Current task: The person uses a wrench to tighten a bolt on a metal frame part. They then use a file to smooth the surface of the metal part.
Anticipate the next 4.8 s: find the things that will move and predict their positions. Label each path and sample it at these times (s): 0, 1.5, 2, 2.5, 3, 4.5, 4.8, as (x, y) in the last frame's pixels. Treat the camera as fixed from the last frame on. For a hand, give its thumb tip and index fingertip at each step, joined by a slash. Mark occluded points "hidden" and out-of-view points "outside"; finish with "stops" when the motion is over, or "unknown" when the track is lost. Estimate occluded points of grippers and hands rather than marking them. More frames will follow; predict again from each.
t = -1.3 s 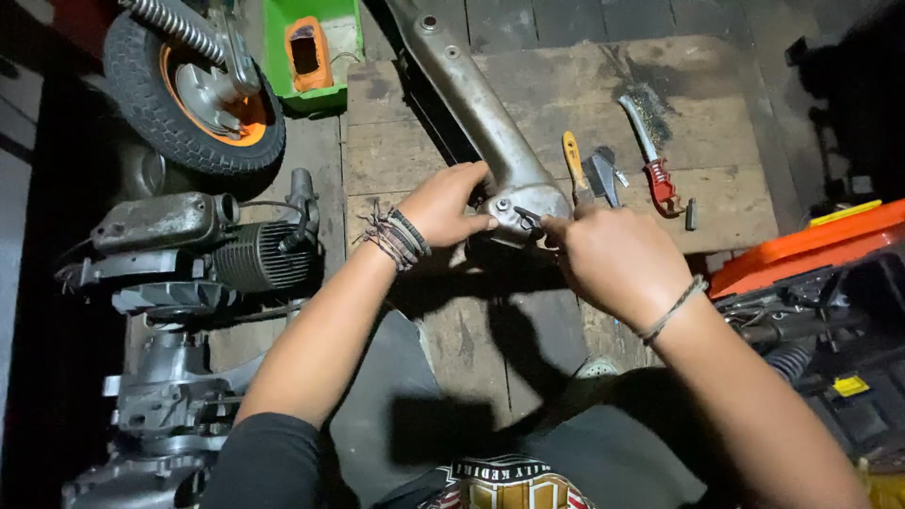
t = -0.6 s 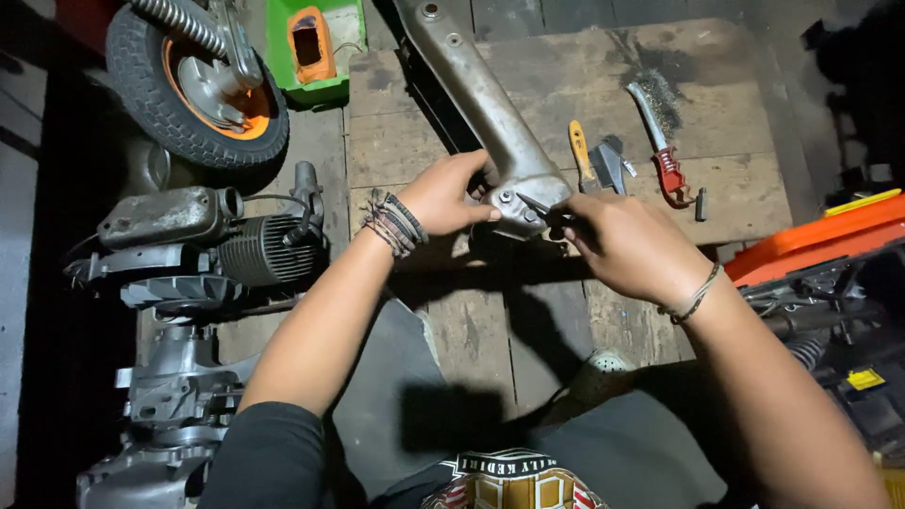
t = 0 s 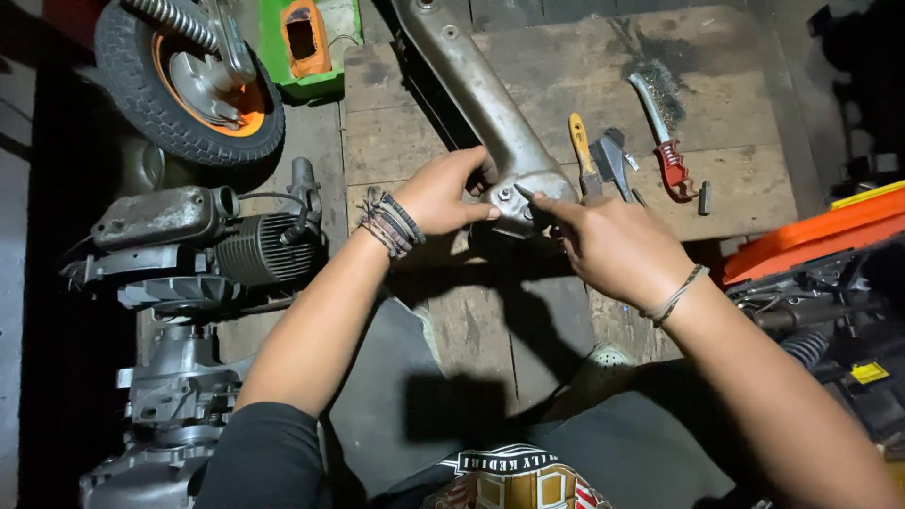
right hand: (568, 238)/(539, 205) (562, 234)/(534, 207) (562, 233)/(535, 210) (568, 231)/(544, 201) (566, 234)/(539, 206) (552, 234)/(533, 212) (547, 236)/(533, 209)

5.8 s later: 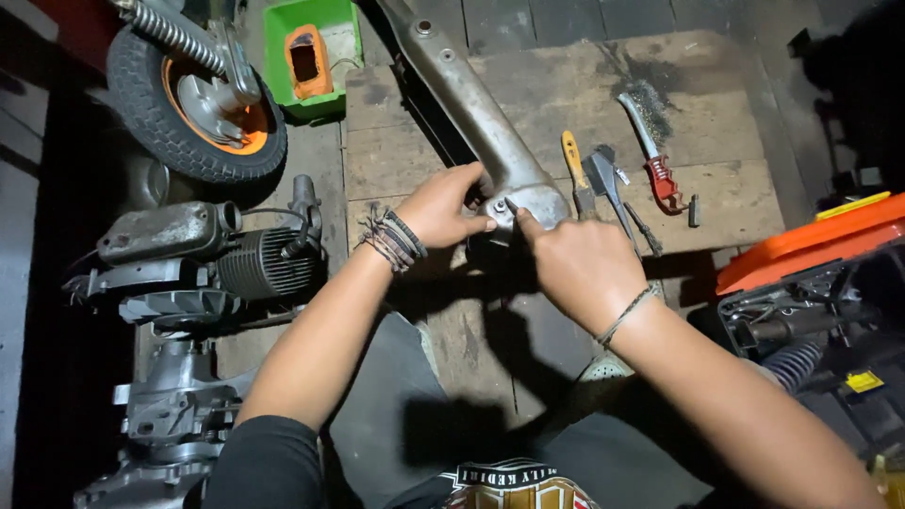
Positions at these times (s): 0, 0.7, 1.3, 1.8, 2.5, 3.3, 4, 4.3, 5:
right hand: (554, 247)/(523, 217) (551, 247)/(523, 223) (556, 260)/(527, 236) (556, 263)/(529, 238) (553, 251)/(527, 226) (557, 255)/(528, 227) (564, 253)/(534, 232) (562, 249)/(531, 226) (554, 238)/(529, 218)

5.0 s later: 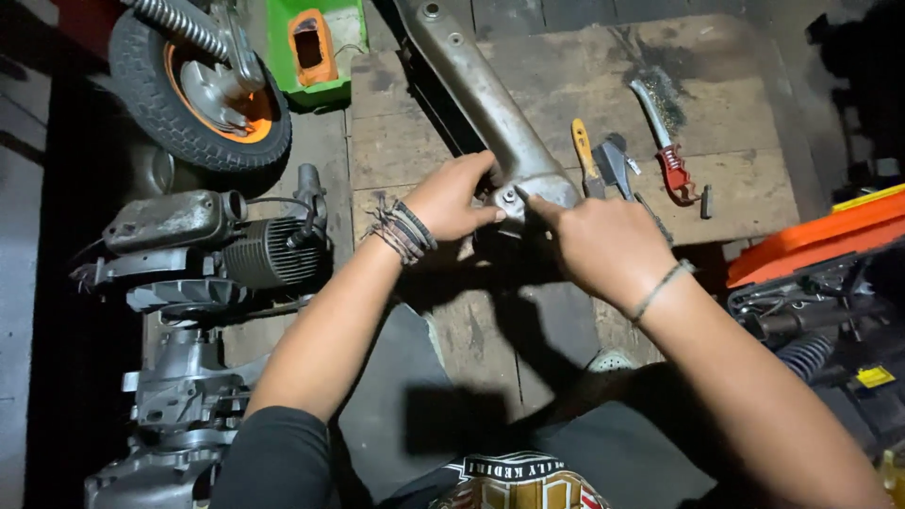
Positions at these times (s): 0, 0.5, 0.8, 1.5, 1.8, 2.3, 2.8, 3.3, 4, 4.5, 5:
dark-handled metal file: (532, 204) (530, 204) (529, 204) (535, 206) (533, 207) (534, 220) (524, 219) (519, 235) (526, 221) (536, 215) (537, 212)
right hand: (566, 229)/(540, 208) (557, 233)/(538, 208) (551, 237)/(536, 210) (560, 233)/(546, 221) (556, 230)/(541, 211) (564, 250)/(544, 228) (565, 250)/(534, 227) (557, 279)/(533, 244) (559, 263)/(542, 235) (567, 248)/(549, 230) (565, 248)/(546, 228)

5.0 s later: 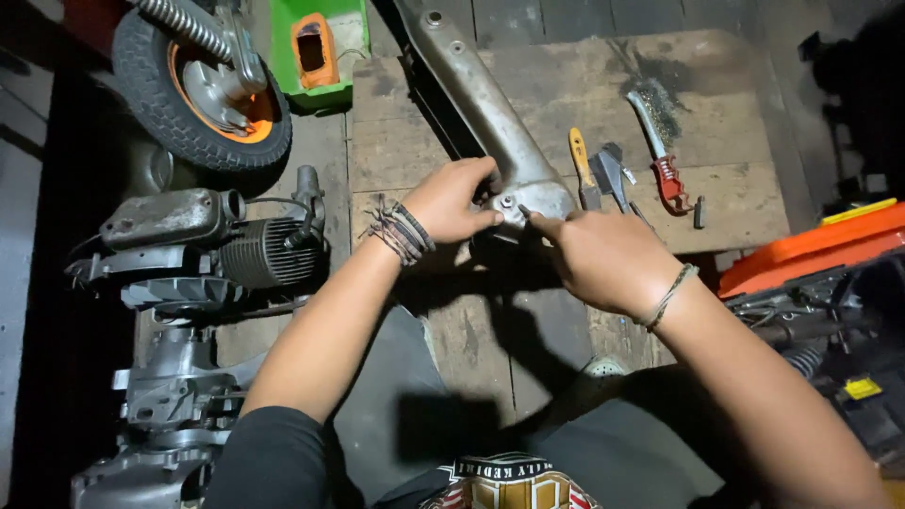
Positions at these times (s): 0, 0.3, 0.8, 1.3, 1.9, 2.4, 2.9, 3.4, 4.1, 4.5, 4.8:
dark-handled metal file: (533, 216) (530, 213) (532, 213) (548, 228) (489, 223) (420, 210) (418, 201) stops
left hand: (500, 216)/(496, 188) (500, 215)/(495, 189) (500, 215)/(494, 189) (501, 214)/(491, 186) (474, 193)/(476, 204) (476, 205)/(483, 198) (482, 216)/(482, 210) (480, 213)/(484, 204) stops
right hand: (560, 253)/(542, 233) (551, 248)/(536, 226) (553, 251)/(531, 222) (567, 266)/(544, 232) (498, 267)/(489, 226) (567, 218)/(564, 188) (567, 218)/(565, 183) (570, 222)/(565, 183) (557, 222)/(545, 189) stops

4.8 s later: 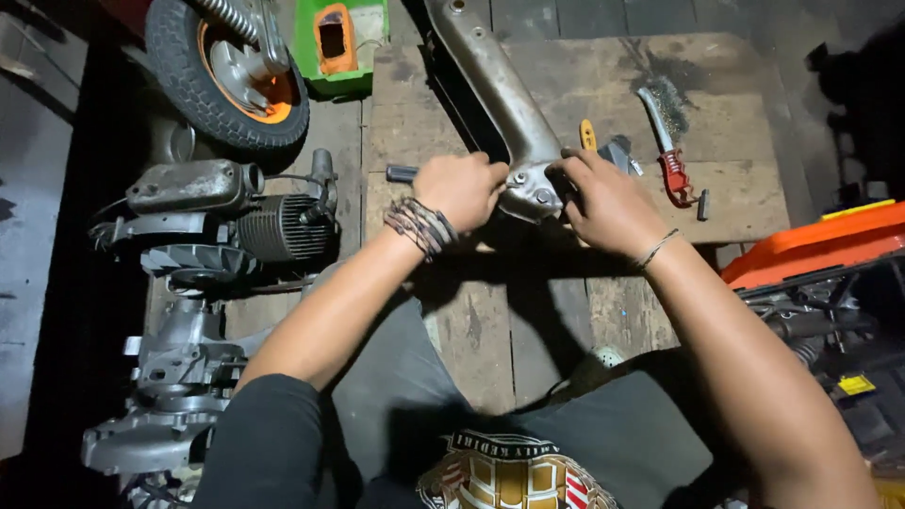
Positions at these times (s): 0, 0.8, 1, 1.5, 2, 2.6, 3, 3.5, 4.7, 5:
dark-handled metal file: (431, 177) (432, 170) (435, 168) (429, 162) (435, 159) (444, 151) (437, 150) (524, 169) (552, 207) (546, 207)
left hand: (497, 190)/(501, 183) (500, 189)/(498, 182) (503, 193)/(502, 184) (497, 185)/(495, 175) (505, 173)/(503, 170) (501, 163)/(507, 165) (496, 140)/(490, 139) (520, 128)/(522, 124) (512, 183)/(514, 171) (513, 183)/(514, 172)
right hand: (570, 206)/(555, 168) (569, 203)/(553, 164) (570, 203)/(554, 167) (568, 205)/(555, 166) (571, 202)/(557, 168) (569, 203)/(555, 168) (566, 201)/(557, 169) (509, 215)/(529, 142) (566, 233)/(549, 198) (557, 249)/(550, 214)

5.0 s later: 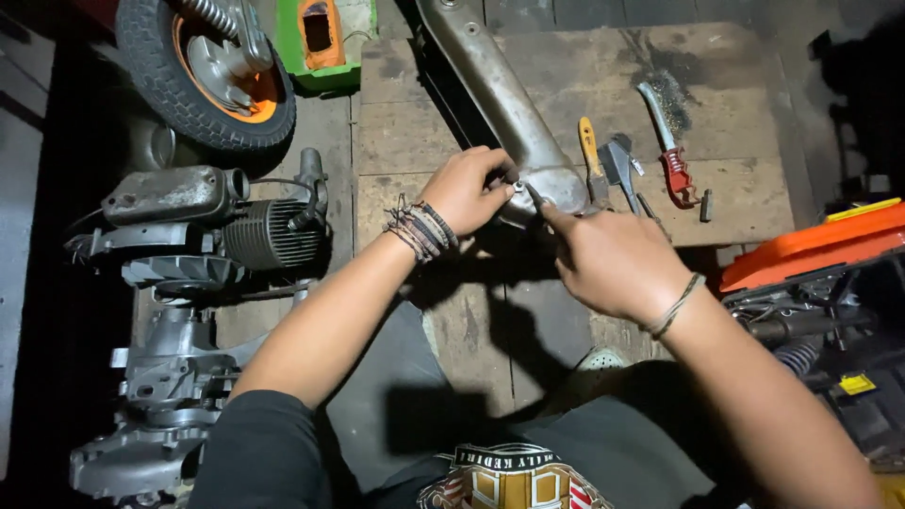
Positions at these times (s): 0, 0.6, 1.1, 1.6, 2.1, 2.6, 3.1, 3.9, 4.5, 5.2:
dark-handled metal file: (546, 215) (566, 196) (585, 189) (580, 192) (569, 185) (581, 187) (657, 174) (613, 183) stops
thin black metal punch: (649, 209) hidden hidden hidden hidden hidden hidden (642, 185) (667, 178) (568, 107)
left hand: (511, 190)/(512, 177) (492, 172)/(494, 159) (493, 171)/(494, 160) (498, 180)/(498, 166) (502, 182)/(500, 168) (503, 184)/(502, 167) (500, 185)/(501, 168) (499, 188)/(498, 171) (503, 188)/(497, 169) (504, 175)/(501, 155)
right hand: (559, 261)/(550, 223) (579, 234)/(565, 187) (591, 221)/(586, 173) (578, 222)/(577, 186) (569, 211)/(567, 180) (580, 207)/(578, 170) (653, 187)/(652, 172) (648, 185)/(648, 180) (667, 166)/(677, 165) (569, 90)/(585, 83)

